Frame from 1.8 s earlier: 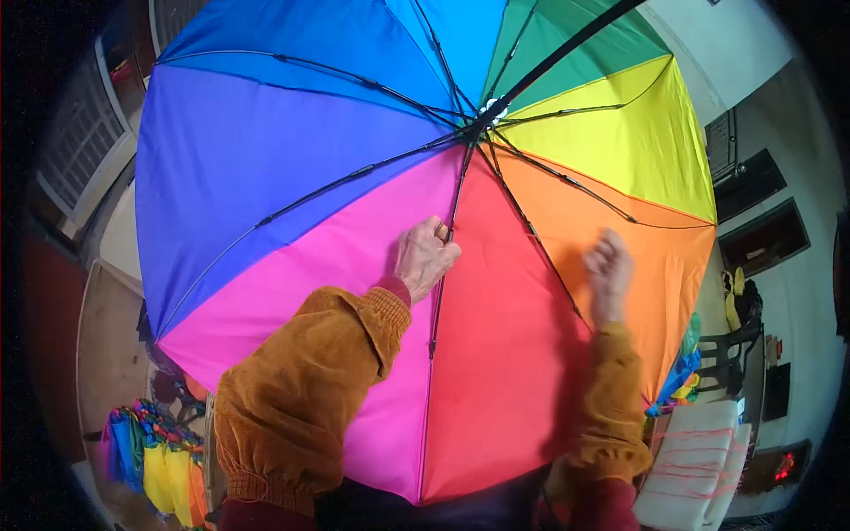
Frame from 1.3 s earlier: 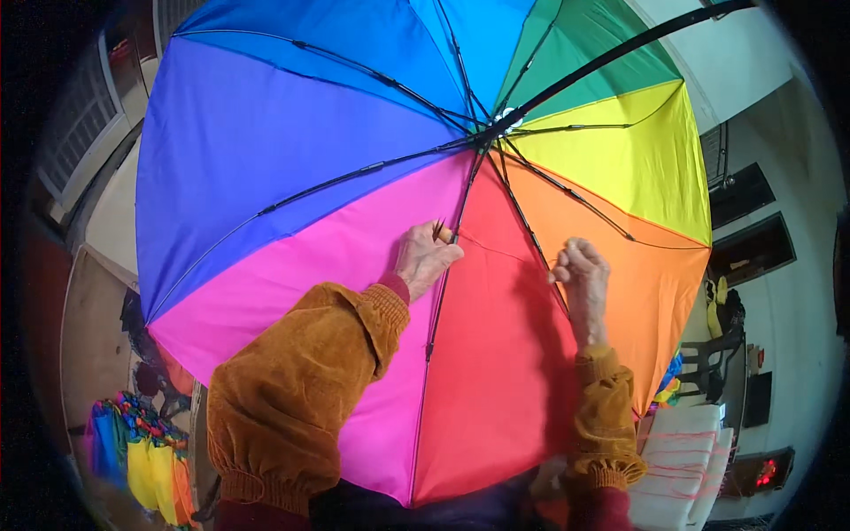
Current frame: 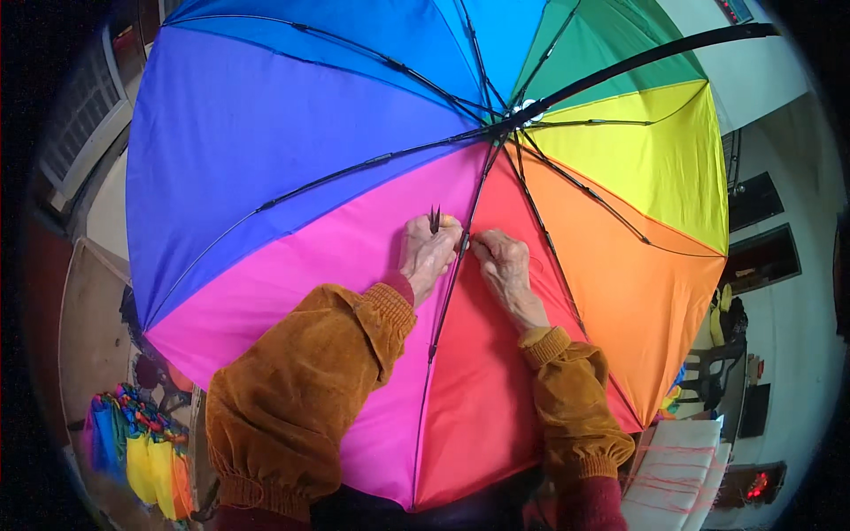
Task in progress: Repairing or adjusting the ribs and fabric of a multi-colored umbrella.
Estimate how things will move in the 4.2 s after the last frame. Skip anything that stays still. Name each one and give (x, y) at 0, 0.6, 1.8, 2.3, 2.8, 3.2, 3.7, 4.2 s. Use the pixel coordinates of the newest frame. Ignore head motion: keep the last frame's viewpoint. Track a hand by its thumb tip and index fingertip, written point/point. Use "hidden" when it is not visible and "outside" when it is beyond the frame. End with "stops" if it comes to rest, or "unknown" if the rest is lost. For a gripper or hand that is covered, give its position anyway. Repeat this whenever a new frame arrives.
sewing needle with red thread: (469, 239) (472, 219) (480, 190) (462, 201) (638, 181) (700, 157) (474, 228) (468, 221)
left hand: (460, 229)/(458, 240) (461, 211)/(461, 225) (458, 241)/(456, 236) (451, 239)/(445, 232) (474, 241)/(460, 245) (474, 220)/(464, 225) (460, 214)/(455, 223) (461, 220)/(455, 231)
right hand: (481, 245)/(482, 247) (478, 231)/(481, 225) (468, 213)/(474, 203) (458, 214)/(465, 212) (639, 176)/(646, 212) (705, 159)/(707, 178) (489, 250)/(487, 241) (484, 240)/(481, 236)

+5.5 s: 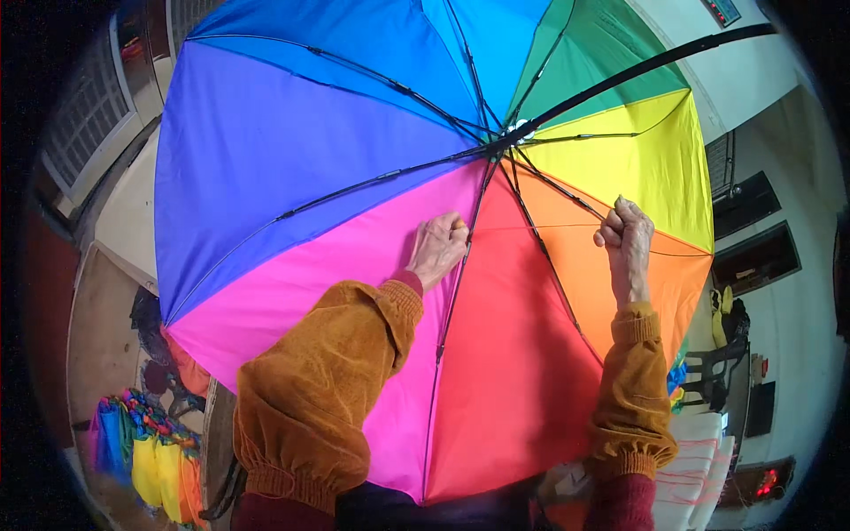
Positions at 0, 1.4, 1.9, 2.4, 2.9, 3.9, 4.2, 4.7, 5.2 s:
sewing needle with red thread: (618, 200) (475, 240) (472, 239) (473, 240) (507, 212) (488, 226) (481, 231) (543, 209) (623, 136)
right hand: (623, 196)/(626, 215) (479, 243)/(484, 244) (482, 249)/(483, 251) (481, 237)/(476, 232) (512, 204)/(507, 206) (512, 411)/(480, 406) (492, 224)/(486, 237) (562, 204)/(553, 216) (640, 136)/(621, 156)

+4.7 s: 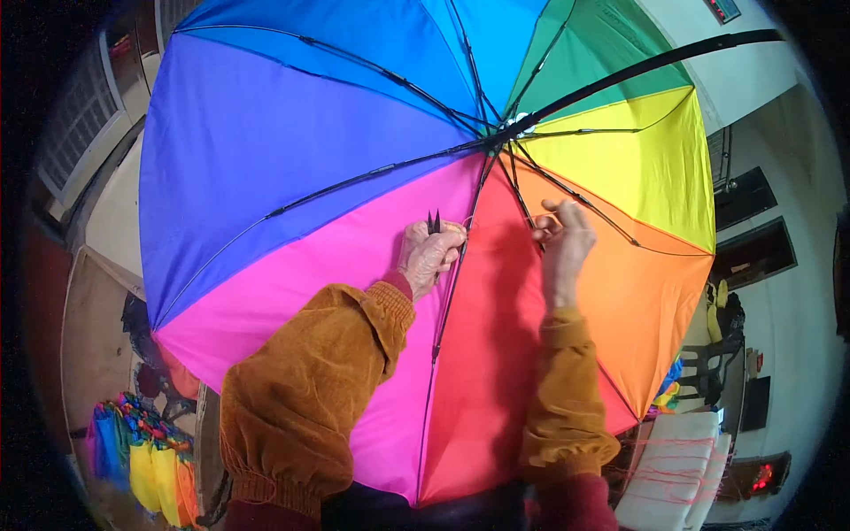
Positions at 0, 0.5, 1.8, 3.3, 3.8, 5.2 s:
rainbow umbrella: (491, 146) (496, 148) (492, 160) (490, 159) (498, 142) (513, 143)
small thread snips: (433, 226) hidden (444, 226) (456, 221) hidden (419, 300)
sewing needle with red thread: (543, 206) (637, 137) (493, 53) (575, 104) (470, 277) (548, 284)
left hand: (463, 236)/(465, 233) (457, 229)/(453, 243) (447, 231)/(443, 236) (455, 221)/(454, 219) (330, 207)/(321, 187) (438, 314)/(433, 319)
right hand: (563, 201)/(553, 213) (655, 138)/(634, 158) (494, 54)/(472, 76) (590, 114)/(555, 130) (471, 276)/(466, 283) (549, 291)/(542, 298)

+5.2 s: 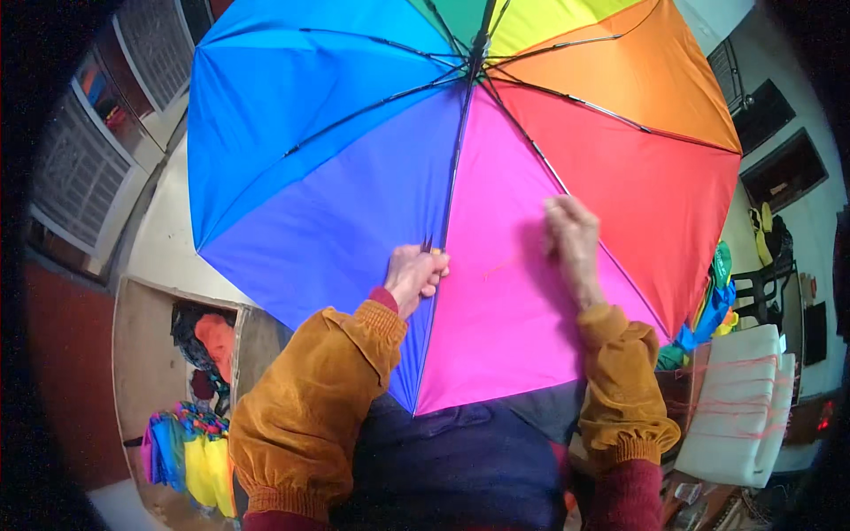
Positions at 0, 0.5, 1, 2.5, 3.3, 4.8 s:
small thread snips: (426, 247) (402, 249) (408, 248) (414, 253) (419, 249) (400, 246)
sewing needle with red thread: (547, 202) (446, 258) stops
left hand: (448, 257)/(444, 263) (430, 253)/(432, 257) (433, 248)/(436, 251) (435, 247)/(434, 252) (443, 247)/(444, 255) (427, 251)/(428, 255)
right hand: (550, 208)/(546, 217) (463, 275)/(459, 268) (456, 269)/(454, 261) (454, 238)/(458, 259) (458, 255)/(458, 252) (464, 263)/(466, 262)

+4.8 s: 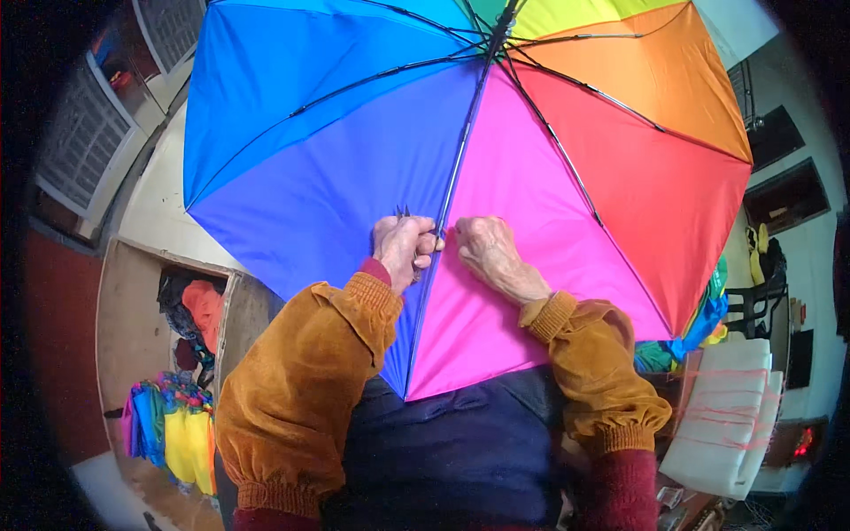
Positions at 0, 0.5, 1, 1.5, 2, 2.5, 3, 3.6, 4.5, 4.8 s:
sewing needle with red thread: (452, 230) (446, 222) (448, 211) (445, 218) (445, 217) (443, 215) (442, 221) (451, 220) (451, 237) (462, 248)
right hand: (467, 239)/(469, 238) (462, 234)/(457, 232) (458, 208)/(455, 216) (453, 207)/(451, 223) (451, 207)/(452, 220) (448, 208)/(452, 222) (451, 209)/(454, 228) (462, 210)/(462, 215) (459, 247)/(461, 243) (462, 263)/(471, 266)

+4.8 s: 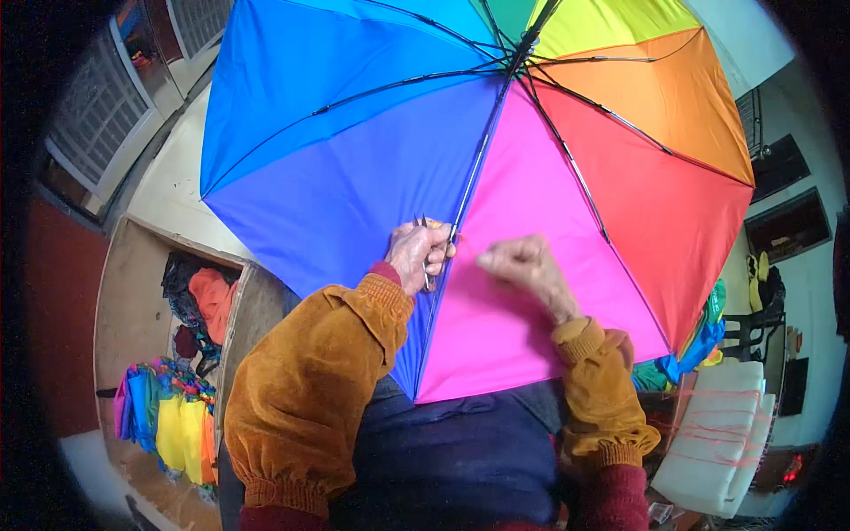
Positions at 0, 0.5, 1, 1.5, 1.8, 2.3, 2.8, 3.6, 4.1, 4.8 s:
small thread snips: (422, 227) (422, 225) (426, 225) (428, 227) (440, 228) (423, 226) (419, 226) (435, 232) (423, 234) (433, 239)
sewing needle with red thread: (477, 259) (463, 310) (462, 238) (518, 209) (564, 203) (493, 230) (473, 234) (492, 218) (463, 242) (469, 238)
left hand: (450, 228)/(450, 234) (450, 226)/(448, 231) (452, 226)/(450, 231) (455, 233)/(453, 236) (465, 241)/(458, 243) (449, 232)/(446, 239) (444, 228)/(444, 237) (456, 249)/(451, 248) (444, 231)/(445, 243) (456, 250)/(450, 255)
right hand: (476, 273)/(484, 277) (463, 325)/(475, 322) (474, 239)/(475, 235) (527, 212)/(527, 211) (575, 196)/(574, 201) (505, 225)/(503, 236) (488, 230)/(487, 238) (503, 231)/(498, 239) (478, 255)/(479, 258) (472, 245)/(471, 236)

